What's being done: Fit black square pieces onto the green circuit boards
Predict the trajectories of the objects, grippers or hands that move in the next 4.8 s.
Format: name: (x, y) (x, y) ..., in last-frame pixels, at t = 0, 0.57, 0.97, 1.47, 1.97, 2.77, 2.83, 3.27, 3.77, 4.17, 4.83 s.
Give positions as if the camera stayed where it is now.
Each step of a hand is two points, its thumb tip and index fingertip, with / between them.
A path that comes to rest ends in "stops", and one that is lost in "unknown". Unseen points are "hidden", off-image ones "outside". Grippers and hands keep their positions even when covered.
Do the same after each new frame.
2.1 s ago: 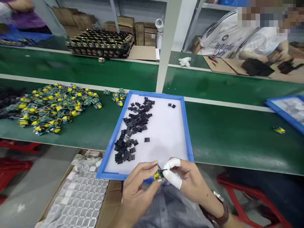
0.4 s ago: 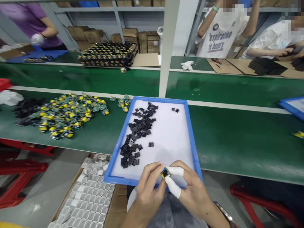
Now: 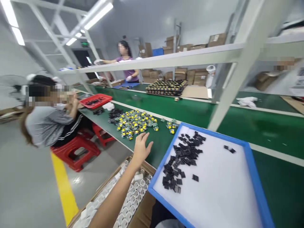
green circuit board with yellow component: (244, 220) outside outside stops
green circuit board with yellow component: hidden hidden (148, 141) (189, 184) (206, 199) (208, 199) (208, 199) (211, 204) (213, 207) (214, 209) (215, 209)
black square piece: (195, 178) (195, 178) (195, 178) (202, 173) (213, 199) (218, 206) (217, 206) (213, 208) (214, 210) stops
left hand: (153, 140)/(151, 134) (137, 133)/(135, 132) (149, 141)/(147, 135) (188, 189)/(187, 175) (203, 205)/(205, 187) (205, 200)/(208, 188) (205, 200)/(209, 189) (216, 221)/(213, 194) (218, 222)/(215, 195) (216, 222)/(218, 202) (216, 219)/(218, 201)

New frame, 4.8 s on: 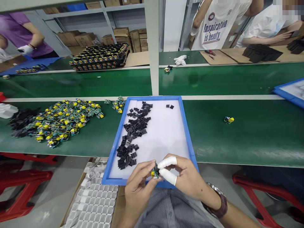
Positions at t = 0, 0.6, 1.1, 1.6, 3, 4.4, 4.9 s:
right hand: (162, 172)/(156, 170) (165, 172)/(157, 175) (162, 171)/(160, 174) (165, 171)/(161, 168) (166, 173)/(162, 173) (162, 183)/(157, 180) (160, 183)/(155, 169)

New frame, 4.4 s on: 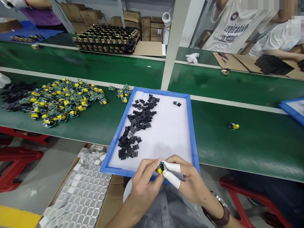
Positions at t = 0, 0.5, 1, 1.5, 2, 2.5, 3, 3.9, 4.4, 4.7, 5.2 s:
green circuit board with yellow component: (161, 168) (161, 166) (225, 130) (227, 130) (230, 131) (230, 131) hidden hidden hidden hidden hidden
green circuit board with yellow component: hidden hidden hidden hidden (90, 117) (120, 154) (129, 162) (145, 146) (158, 158) stops
black square piece: (148, 125) (148, 125) (148, 125) (148, 125) (148, 125) (148, 125) (163, 136) (163, 157) (166, 158) (162, 159) (160, 158)
left hand: (160, 169)/(164, 160) (159, 169)/(161, 160) (137, 148)/(136, 138) (102, 108)/(99, 102) (91, 119)/(93, 114) (113, 153)/(119, 145) (134, 167)/(131, 151) (149, 146)/(148, 139) (161, 165)/(158, 151) (160, 166)/(161, 153) (158, 167)/(160, 155)
right hand: (164, 177)/(159, 174) (163, 178)/(159, 164) (225, 132)/(219, 134) unknown

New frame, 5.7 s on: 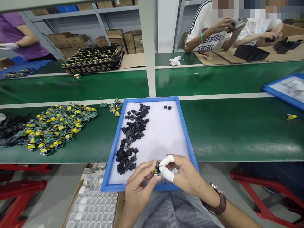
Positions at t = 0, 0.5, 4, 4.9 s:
green circuit board with yellow component: (157, 168) (155, 170) (223, 120) (223, 120)
green circuit board with yellow component: hidden hidden (103, 127) (151, 166)
black square piece: hidden hidden (146, 124) (158, 163)
left hand: (157, 178)/(157, 165) (157, 177)/(156, 163) (100, 126)/(103, 125) (150, 176)/(150, 159)
right hand: (163, 171)/(160, 172) (165, 171)/(159, 175) (151, 125)/(148, 127) (163, 164)/(159, 163)

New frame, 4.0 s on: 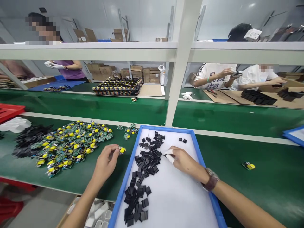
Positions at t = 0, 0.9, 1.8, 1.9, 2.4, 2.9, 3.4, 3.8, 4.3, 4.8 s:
green circuit board with yellow component: (122, 150) (179, 222) outside outside outside outside outside outside outside outside
black square piece: (165, 155) (190, 220) outside outside outside outside (190, 225) (190, 222) (188, 223) (184, 224)
left hand: (120, 150)/(122, 148) outside/(177, 208) outside/(182, 215) outside/(183, 217) outside/(183, 215) outside/(185, 216) outside/(188, 220) outside/(188, 217) outside/(184, 216) outside/(184, 217)
right hand: (171, 157)/(167, 159) (196, 224)/(194, 221) outside outside outside outside outside outside/(188, 217) outside/(186, 217) outside/(186, 227)

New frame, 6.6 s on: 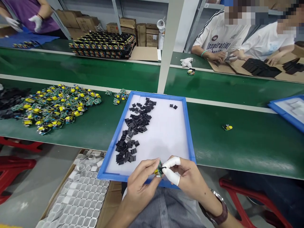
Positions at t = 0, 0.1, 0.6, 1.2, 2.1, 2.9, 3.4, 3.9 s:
left hand: (157, 173)/(163, 162) (157, 173)/(164, 163) (159, 172)/(164, 159) (157, 169)/(159, 157) (163, 176)/(165, 162) (158, 170)/(162, 160) stops
right hand: (163, 174)/(163, 172) (164, 173)/(163, 172) (166, 169)/(163, 166) (162, 171)/(157, 161) (166, 167)/(167, 166) (163, 164)/(164, 164) (162, 164)/(163, 163) (161, 166)/(163, 164)

